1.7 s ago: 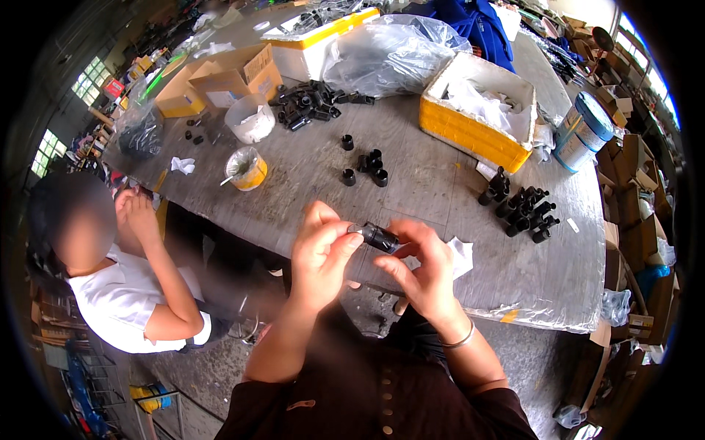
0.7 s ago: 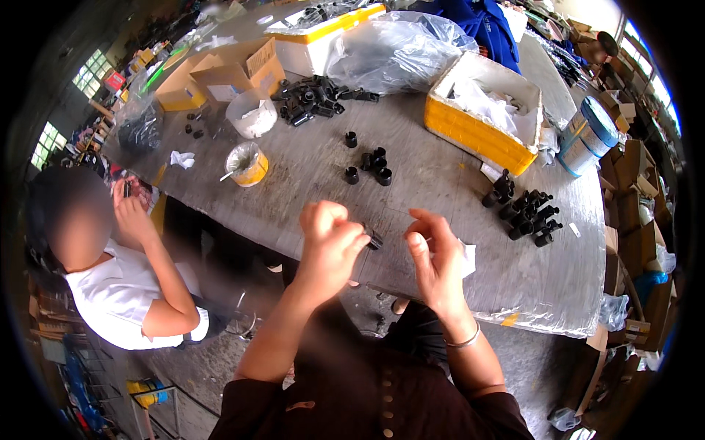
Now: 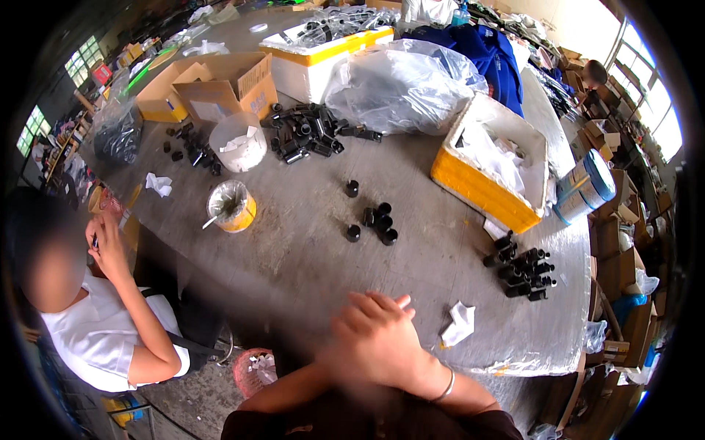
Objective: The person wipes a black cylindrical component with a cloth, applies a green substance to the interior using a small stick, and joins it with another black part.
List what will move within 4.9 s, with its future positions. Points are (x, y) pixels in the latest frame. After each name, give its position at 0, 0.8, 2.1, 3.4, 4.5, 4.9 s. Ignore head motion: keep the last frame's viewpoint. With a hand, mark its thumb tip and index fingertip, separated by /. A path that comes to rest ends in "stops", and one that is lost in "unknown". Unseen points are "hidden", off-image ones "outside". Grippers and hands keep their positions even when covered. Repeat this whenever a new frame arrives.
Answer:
left hand: (404, 344)/(409, 328) (399, 350)/(411, 343) (387, 322)/(405, 314) (373, 343)/(382, 334) (376, 326)/(371, 328) (382, 333)/(384, 327)
right hand: (329, 357)/(343, 326) (343, 360)/(354, 350) (331, 362)/(330, 332) (407, 329)/(394, 337) (388, 340)/(398, 317) (418, 320)/(392, 327)

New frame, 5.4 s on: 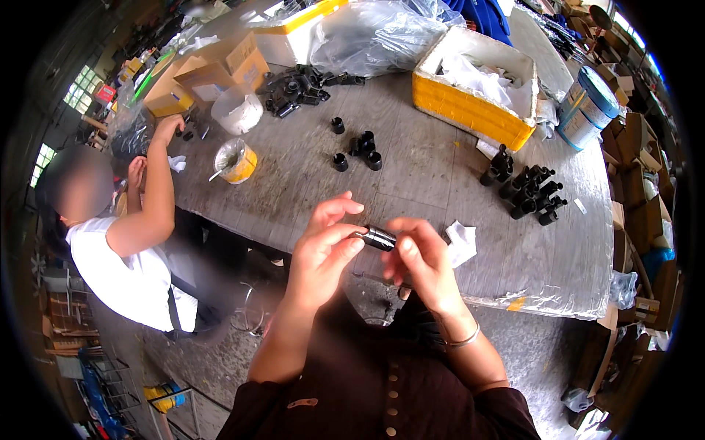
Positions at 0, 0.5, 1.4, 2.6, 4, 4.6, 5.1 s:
assembled black cylindrical component: (379, 238) (380, 240) hidden (539, 188) hidden hidden hidden
left hand: (363, 244)/(366, 236) (368, 243)/(365, 238) (423, 243)/(419, 231) (534, 167)/(535, 173) (561, 167)/(558, 160) (341, 164)/(337, 152) (310, 99)/(309, 98)
right hand: (401, 236)/(386, 239) (400, 245)/(387, 238) (319, 266)/(349, 242) (551, 278)/(565, 273) (553, 277)/(559, 273) (563, 277)/(565, 273) (567, 278)/(569, 275)

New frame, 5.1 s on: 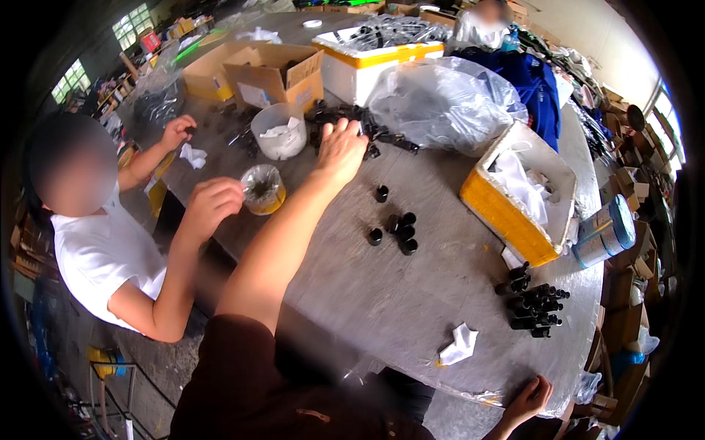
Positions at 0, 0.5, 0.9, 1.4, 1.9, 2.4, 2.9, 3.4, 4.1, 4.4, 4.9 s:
black cylindrical tube: hidden (340, 291) (287, 308) (292, 307) (283, 302) (275, 288) (262, 277) (262, 282) (259, 275) (259, 277) (251, 274)
small green stick: hidden hidden hidden (268, 181) (272, 186) (283, 176) (279, 171) (273, 188) (277, 187) (277, 183) (282, 165)
left hand: (360, 148)/(359, 146) (337, 303)/(330, 278) (286, 323)/(284, 302) (289, 321)/(286, 299) (282, 316)/(278, 295) (272, 301)/(281, 283) (265, 290)/(262, 272) (267, 293)/(265, 277) (256, 288)/(263, 272) (255, 289)/(262, 274) (256, 282)/(254, 273)
right hand: (538, 381)/(540, 379) (478, 346)/(497, 325) (295, 189)/(290, 176) (285, 178)/(282, 175) (286, 182)/(285, 180) (293, 173)/(300, 179) (289, 175)/(295, 180) (285, 182)/(286, 181) (290, 184)/(294, 181) (286, 180)/(294, 182) (293, 164)/(296, 176)

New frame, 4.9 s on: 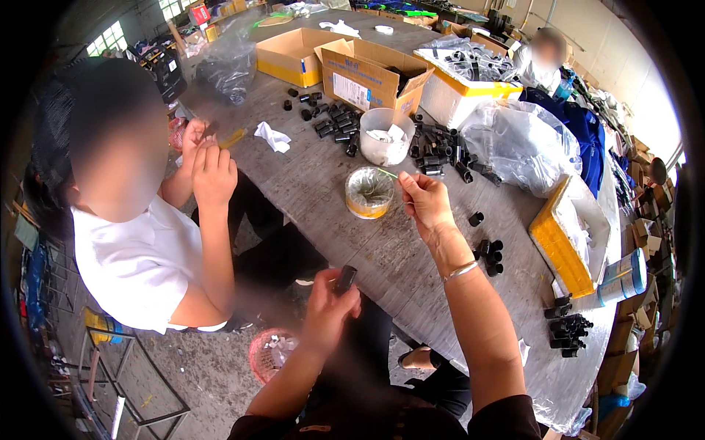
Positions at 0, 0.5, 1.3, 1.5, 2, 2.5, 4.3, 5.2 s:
black cylindrical tube: (345, 279) (353, 274) (458, 308) (473, 319) (478, 324) (477, 324) (482, 329) (482, 334)
small green stick: (388, 173) (391, 172) (495, 322) (494, 329) (494, 331) (493, 333) hidden (495, 336)
left hand: (353, 288)/(346, 278) (347, 277)/(354, 269) (461, 318)/(457, 305) (474, 330)/(470, 316) (478, 333)/(477, 321) (476, 330)/(472, 319) (476, 333)/(482, 332) (475, 335)/(485, 336)
right hand: (401, 174)/(399, 186) (404, 176)/(403, 185) (509, 329)/(503, 331) (505, 338)/(503, 340) unknown

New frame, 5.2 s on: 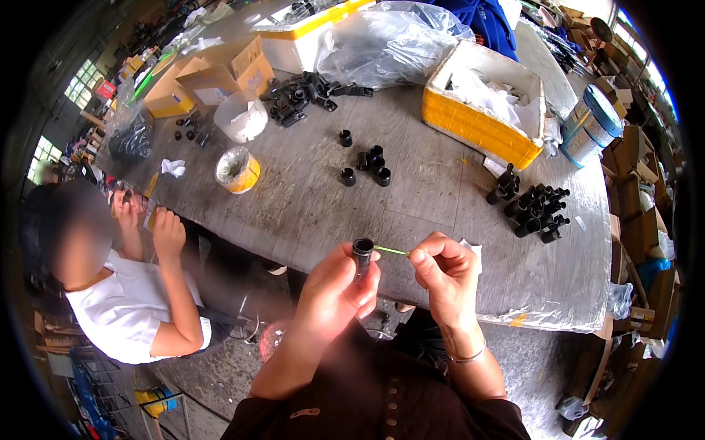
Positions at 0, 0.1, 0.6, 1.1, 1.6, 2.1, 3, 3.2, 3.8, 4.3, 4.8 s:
black cylindrical tube: (361, 254) (364, 251) (357, 248) (360, 252) (353, 253) (356, 251) (272, 253) (268, 253) (317, 244) (311, 229) (326, 231)
small green stick: (391, 251) (392, 251) (389, 254) (387, 251) (384, 255) (387, 257) (242, 162) hidden hidden hidden hidden
short black cylindrical cap: (346, 137) (346, 137) (346, 137) (346, 137) (346, 137) (346, 137) (346, 137) (346, 137) (346, 137) (332, 118) (336, 137)
left hand: (343, 258)/(374, 255) (347, 258)/(367, 250) (366, 262)/(343, 243) (360, 259)/(348, 252) (361, 264)/(339, 251) (348, 261)/(357, 258) (276, 266)/(268, 255) (272, 266)/(262, 256) (314, 261)/(308, 242) (308, 242)/(310, 229) (320, 241)/(329, 231)
right hand: (411, 256)/(413, 259) (412, 256)/(413, 259) (408, 259)/(411, 262) (405, 260)/(409, 262) (403, 263)/(407, 265) (406, 264)/(409, 267) (256, 157)/(256, 151) (251, 159)/(255, 156) (355, 137)/(346, 124) (342, 118)/(334, 114) (351, 138)/(332, 129)

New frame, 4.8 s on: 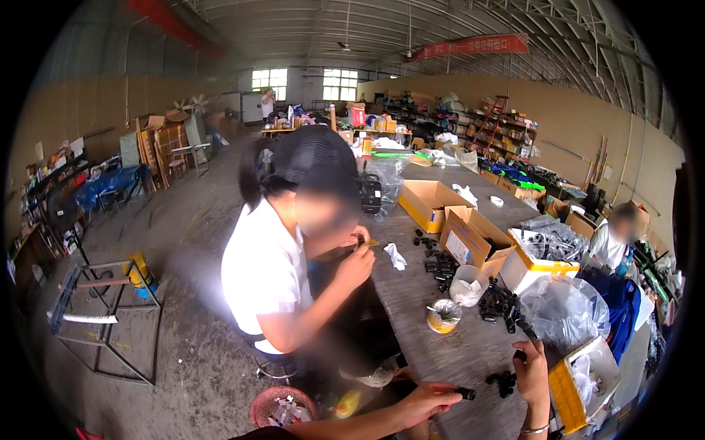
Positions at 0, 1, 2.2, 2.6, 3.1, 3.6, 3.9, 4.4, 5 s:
black cylindrical tube: (465, 394) (476, 411) (474, 409) (474, 412) (475, 420) (494, 410) (499, 413) (492, 415) (490, 417)
short black cylindrical cap: (519, 355) (522, 428) hidden hidden outside (512, 433) (510, 429) (505, 429) (499, 428)
left hand: (459, 396)/(463, 395) (471, 412)/(474, 410) (471, 409)/(470, 412) (473, 412)/(473, 415) (467, 419)/(469, 419) (484, 412)/(489, 409) (492, 416)/(495, 411) (484, 417)/(490, 412) (484, 418)/(483, 417)
right hand: (520, 360)/(519, 349) (530, 428)/(529, 426) outside outside outside outside/(517, 428) (500, 437)/(515, 425) (492, 436)/(509, 425) (489, 435)/(507, 424)

